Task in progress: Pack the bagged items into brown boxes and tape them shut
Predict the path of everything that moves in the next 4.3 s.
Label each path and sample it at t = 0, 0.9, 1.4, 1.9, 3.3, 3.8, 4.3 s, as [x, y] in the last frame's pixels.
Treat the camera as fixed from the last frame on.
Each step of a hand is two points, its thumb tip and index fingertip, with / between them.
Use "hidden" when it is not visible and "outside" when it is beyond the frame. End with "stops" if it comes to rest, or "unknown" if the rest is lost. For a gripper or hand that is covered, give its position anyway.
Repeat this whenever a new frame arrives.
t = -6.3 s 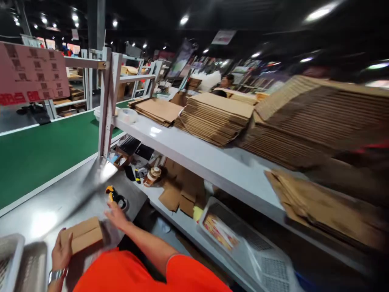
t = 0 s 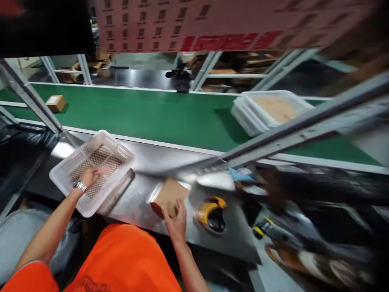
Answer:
small brown cardboard box: [170, 198] [177, 202] stops
white shipping label: hidden [210, 246] outside outside [217, 223] [192, 192] hidden
right hand: [166, 208]/[180, 201] [205, 257]/[194, 248] outside outside unknown

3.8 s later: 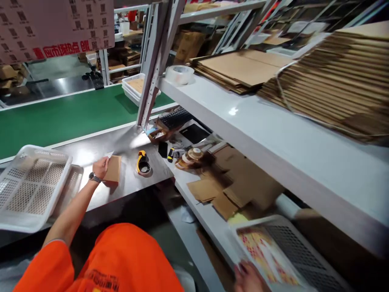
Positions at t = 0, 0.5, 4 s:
white plastic basket: [33, 187] [33, 187] outside

